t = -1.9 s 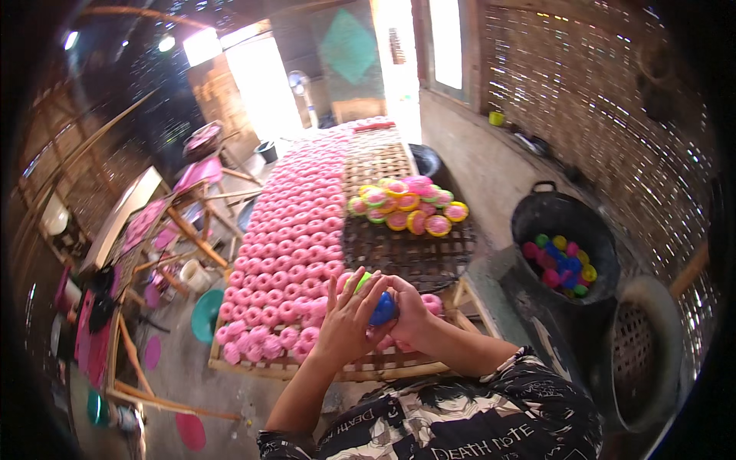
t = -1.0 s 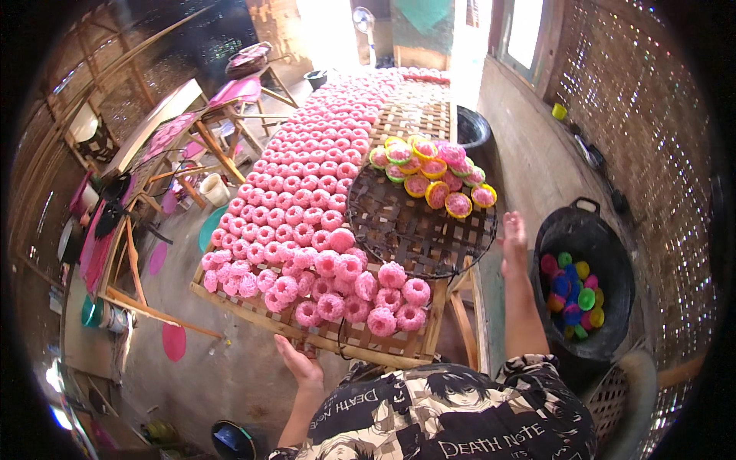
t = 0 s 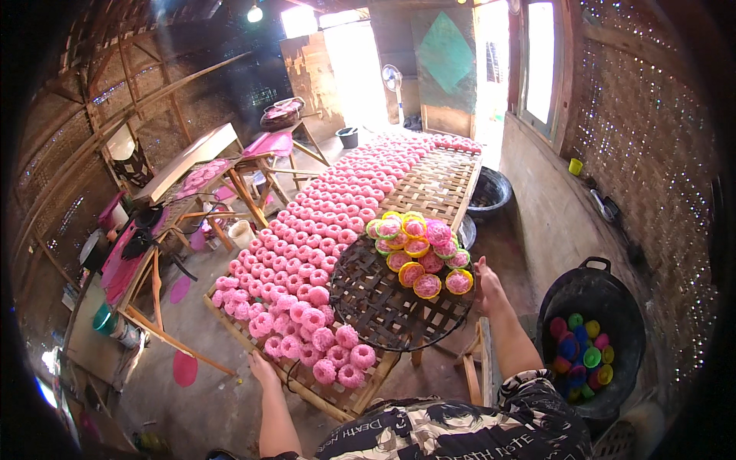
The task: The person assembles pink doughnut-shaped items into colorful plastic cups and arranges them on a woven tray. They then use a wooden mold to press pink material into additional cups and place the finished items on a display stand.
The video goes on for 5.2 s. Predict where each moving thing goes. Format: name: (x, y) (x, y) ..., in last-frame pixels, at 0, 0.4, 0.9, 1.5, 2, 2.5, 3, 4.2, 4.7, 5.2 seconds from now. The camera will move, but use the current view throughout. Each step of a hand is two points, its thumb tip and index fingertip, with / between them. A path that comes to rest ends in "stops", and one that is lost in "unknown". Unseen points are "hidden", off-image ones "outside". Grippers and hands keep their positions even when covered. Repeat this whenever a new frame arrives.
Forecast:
long woven bamboo rack: (351, 253) (344, 240) (368, 190) stops
pink plastic cup: (438, 232) (436, 233) (437, 190) (424, 203) (523, 212) hidden hidden hidden hidden hidden
green plastic cup: (389, 228) (389, 228) (389, 228) (389, 228) (391, 228) (396, 188) (400, 192) (552, 277) hidden hidden
yellow plastic cup: hidden hidden hidden hidden hidden (392, 227) (392, 227) (392, 227) (389, 223) (386, 200)
pink doughnut-shaped cake: hidden (439, 232) (436, 193) (421, 206) stops
pink doughnut-shaped cake: hidden hidden hidden hidden hidden hidden hidden (394, 214) (388, 202) (383, 193)
left hand: (253, 350)/(253, 348) (257, 355)/(255, 356) (250, 361)/(252, 360) (308, 266)/(286, 251) (392, 246)/(390, 218) (412, 192)/(384, 182) (410, 198)/(390, 187) (517, 270)/(530, 221) (421, 245)/(419, 225) (376, 180)/(389, 191)
right hand: (481, 256)/(467, 262) (449, 231)/(449, 234) (445, 193)/(446, 196) (416, 211)/(415, 197) (512, 215)/(518, 197) (586, 320)/(596, 296) (555, 300)/(559, 270) (565, 282)/(553, 277) (547, 285)/(555, 266) (412, 224)/(414, 221)

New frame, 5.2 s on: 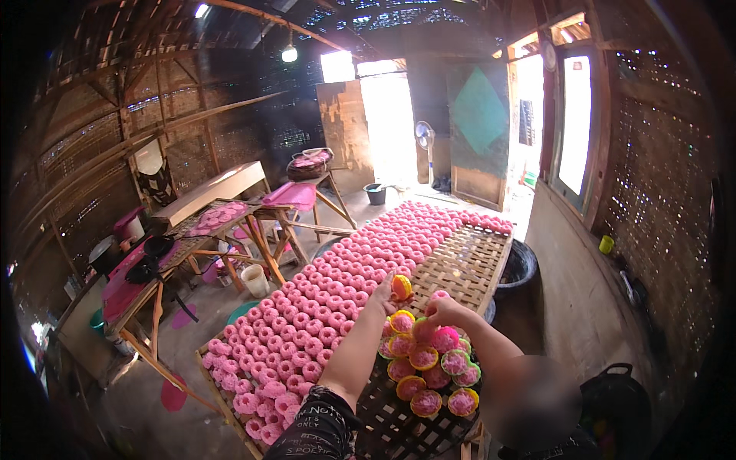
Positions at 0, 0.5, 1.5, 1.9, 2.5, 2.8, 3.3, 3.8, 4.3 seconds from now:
yellow plastic cup: (401, 286) (401, 284) (508, 338) (616, 410) hidden hidden hidden hidden hidden
green plastic cup: (423, 325) (429, 284) (504, 315) (625, 389) hidden hidden hidden hidden hidden
yellow plastic cup: (403, 321) (403, 321) (403, 321) (402, 321) (401, 321) (388, 314) (387, 293) (405, 291) (515, 344)
green plastic cup: (455, 362) (455, 362) (455, 362) (455, 362) (452, 364) (452, 373) (461, 301) (448, 274) hidden
pink doughnut-shaped cake: hidden hidden (402, 323) (396, 320) (387, 315) (383, 313) (382, 292) (394, 295) (408, 297)
pink doughnut-shaped cake: hidden hidden hidden (455, 364) (453, 365) (451, 376) (460, 306) (440, 284) (441, 285)
left hand: (393, 266)/(405, 279) (394, 273)/(399, 279) (504, 355)/(513, 318) (448, 327)/(445, 299) (409, 333)/(405, 308) (397, 302)/(393, 306) (387, 282)/(384, 287) (416, 293)/(398, 280) (511, 380)/(526, 345)
right hand: (425, 321)/(427, 317) (429, 293)/(432, 293) (522, 312)/(506, 308) (639, 391)/(627, 386) (461, 362)/(465, 362) (459, 370)/(463, 369) (473, 300)/(473, 302) (452, 281)/(453, 273) (543, 339)/(530, 335)

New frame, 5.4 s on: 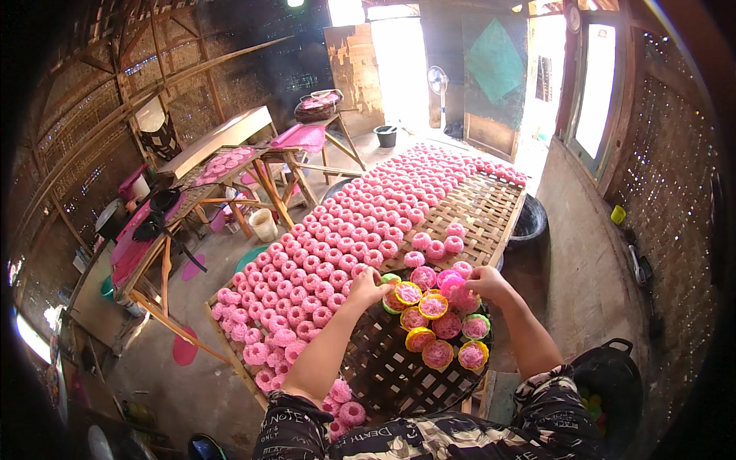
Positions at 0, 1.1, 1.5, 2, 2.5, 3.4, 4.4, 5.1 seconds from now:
green plastic cup: (390, 279) (362, 251) (535, 333) hidden hidden hidden hidden hidden
pink plastic cup: (454, 287) (598, 250) (550, 334) (617, 399) hidden hidden hidden hidden
green plastic cup: (469, 299) (469, 299) (469, 299) (469, 299) (469, 299) (460, 305) (433, 222) (615, 376)
green plastic cup: (393, 302) (393, 302) (393, 302) (393, 302) (393, 302) (395, 300) hidden (344, 324)
yellow plastic cup: (408, 293) (408, 293) (408, 293) (408, 293) (408, 293) (408, 293) (378, 297) (374, 303)
pink doughnut-shaped cake: (385, 284) (385, 284) (385, 284) (377, 289) (399, 242) (403, 245) hidden hidden
pink doughnut-shaped cake: (454, 287) (474, 245) stops
pink doughnut-shaped cake: hidden hidden hidden (407, 293) (407, 293) (407, 293) (380, 296) (375, 302)
left hand: (393, 287)/(374, 276) (357, 250)/(351, 248) (534, 351)/(539, 312) (381, 287)/(368, 276) (397, 240)/(383, 234) (405, 322)/(408, 295) (367, 315)/(357, 287) (349, 335)/(341, 316)
right hand: (464, 285)/(469, 286) (593, 253)/(600, 248) (557, 329)/(543, 319) (635, 394)/(636, 391) (594, 335)/(603, 320) (467, 303)/(474, 300) (435, 231)/(438, 217) (621, 367)/(626, 368)

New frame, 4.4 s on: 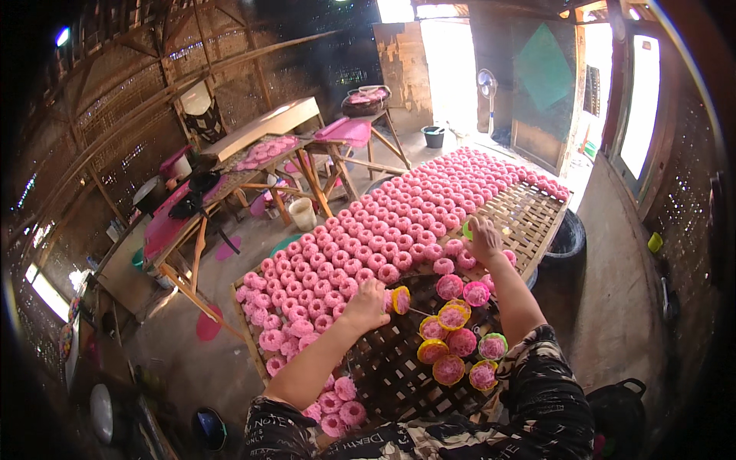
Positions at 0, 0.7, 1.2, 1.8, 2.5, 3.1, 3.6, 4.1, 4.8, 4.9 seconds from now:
green plastic cup: (468, 230) (622, 418) hidden hidden hidden hidden hidden hidden hidden hidden
green plastic cup: hidden (364, 323) (522, 388) hidden hidden hidden hidden hidden hidden hidden
yellow plastic cup: (400, 300) (394, 306) (394, 306) (398, 305) (403, 279) (386, 292) (402, 278) (409, 284) (385, 280) (388, 285)
pink doughnut-shaped cake: (418, 305) (418, 305) (418, 305) (418, 297) (418, 287) (454, 222) (466, 227) (466, 227) hidden hidden
pink doughnut-shaped cake: (403, 300) (394, 306) (394, 306) (398, 305) (391, 299) (384, 293) hidden hidden (477, 233) (482, 229)
left hand: (388, 317)/(382, 288) (366, 334)/(362, 314) (513, 411)/(539, 369) (401, 319)/(398, 282) (409, 271)/(411, 274) (400, 308)/(379, 273) (407, 293)/(404, 255) (406, 303)/(413, 260) (404, 295)/(378, 252) (407, 299)/(381, 255)
right hand: (469, 239)/(473, 225) (630, 409)/(634, 411) (546, 383)/(536, 348) (601, 416)/(626, 402) (413, 290)/(406, 275) (441, 217)/(448, 218) (415, 259)/(394, 268) (418, 263)/(395, 266) (493, 214)/(477, 220) (501, 203)/(493, 210)

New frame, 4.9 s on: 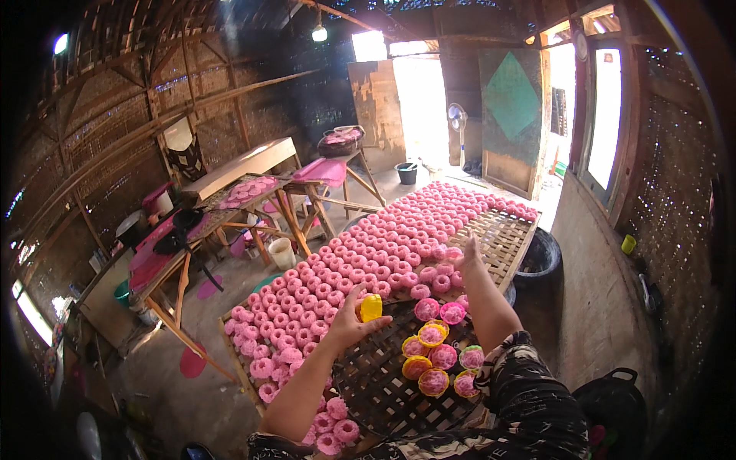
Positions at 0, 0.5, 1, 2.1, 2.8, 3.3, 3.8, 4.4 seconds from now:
yellow plastic cup: (370, 307) (480, 325) hidden hidden hidden hidden hidden hidden
yellow plastic cup: (416, 368) (416, 370) (415, 372) (385, 366) (379, 368) stops
yellow plastic cup: (431, 335) (431, 335) (431, 335) (431, 335) (433, 309) (421, 325) (376, 328) (365, 343)
pink doughnut-shaped cake: (416, 368) hidden hidden (478, 252) hidden hidden hidden hidden
pink doughnut-shaped cake: hidden hidden (433, 333) (433, 333) hidden hidden (434, 312) hidden
left hand: (388, 321)/(361, 284) (437, 364)/(434, 309) (413, 382)/(426, 362) (391, 362)/(382, 352) (401, 348)/(389, 324) (419, 358)/(391, 298) (397, 337)/(378, 309) (376, 344)/(361, 336)
right hand: (471, 230)/(464, 237) (487, 322)/(482, 301) (587, 398)/(607, 374) (490, 233)/(478, 242) (439, 290)/(424, 298) (431, 301)/(409, 306) (442, 279)/(421, 297) (420, 313)/(428, 288)

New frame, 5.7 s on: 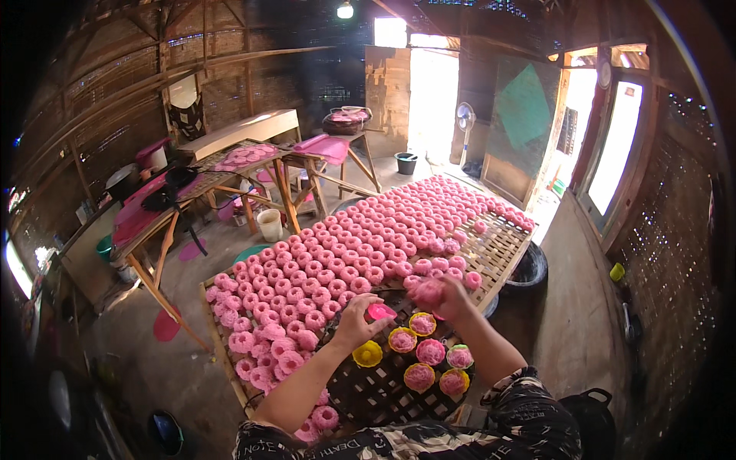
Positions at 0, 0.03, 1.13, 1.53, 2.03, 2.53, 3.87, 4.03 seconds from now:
yellow plastic cup: (422, 323) (422, 323) (429, 288) (393, 323) (368, 317) (361, 320) stops
pink plastic cup: (443, 307) (443, 307) (443, 307) (443, 307) (443, 307) (438, 307) (463, 255) (473, 236)
pink doughnut-shaped cake: (422, 323) (422, 323) hidden hidden (463, 249) hidden hidden hidden
left hand: (390, 321)/(380, 300) (388, 322)/(378, 302) (371, 329)/(362, 312) (407, 336)/(402, 303) (382, 329)/(366, 315) (367, 336)/(354, 321) (379, 343)/(371, 331) (380, 346)/(375, 333)
right hand: (435, 273)/(420, 278) (444, 266)/(428, 271) (443, 275)/(423, 276) (398, 308)/(384, 306) (471, 232)/(462, 236) (443, 328)/(423, 305) (465, 244)/(460, 243) (466, 229)/(468, 223)

